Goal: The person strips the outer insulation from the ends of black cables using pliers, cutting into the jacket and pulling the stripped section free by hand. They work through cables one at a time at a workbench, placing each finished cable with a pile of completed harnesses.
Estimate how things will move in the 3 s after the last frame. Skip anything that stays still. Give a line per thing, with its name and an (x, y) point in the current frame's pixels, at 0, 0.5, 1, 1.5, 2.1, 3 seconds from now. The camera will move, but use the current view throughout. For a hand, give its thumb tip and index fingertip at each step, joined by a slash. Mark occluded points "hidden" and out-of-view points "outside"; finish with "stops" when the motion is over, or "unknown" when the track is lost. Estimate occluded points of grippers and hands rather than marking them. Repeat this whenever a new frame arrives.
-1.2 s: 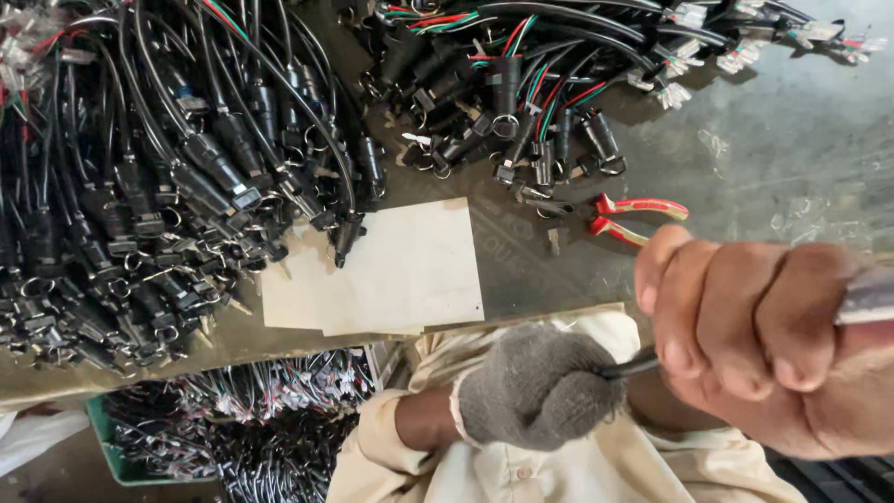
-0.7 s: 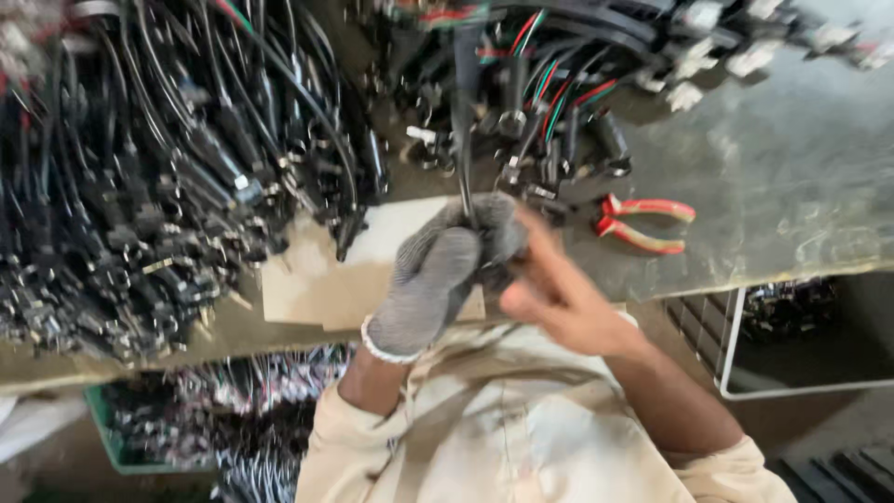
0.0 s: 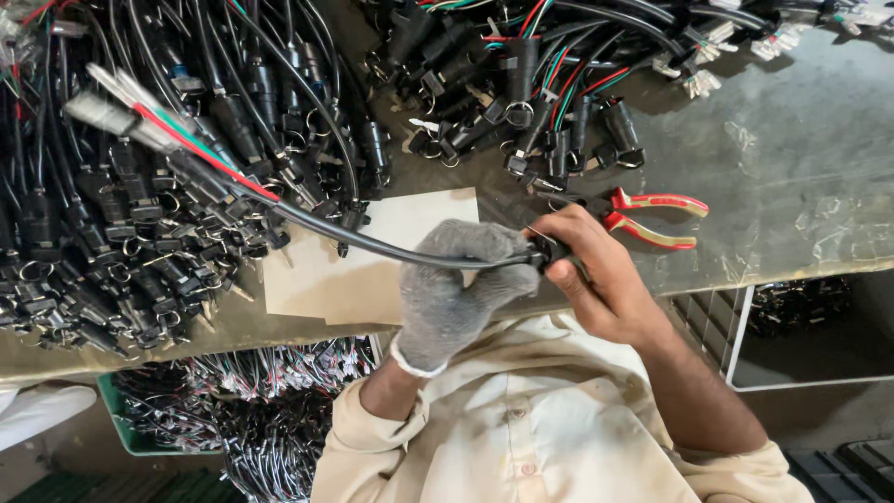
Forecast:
black cable harness with ignition switch: (370, 245) (449, 168) (460, 171) (406, 300) (513, 133) (634, 226)
red and yellow pliers: (629, 214) (629, 214) (629, 214) (629, 214) (629, 214) (586, 255)
left hand: (533, 275)/(502, 245) (523, 257)/(510, 214) (548, 287)/(548, 227) (535, 363)/(554, 333) (529, 240)/(540, 207) (561, 313)/(540, 209)
right hand: (549, 266)/(535, 227) (541, 270)/(544, 223) (546, 273)/(532, 259) (556, 348)/(510, 314) (550, 283)/(604, 208) (541, 245)/(582, 233)

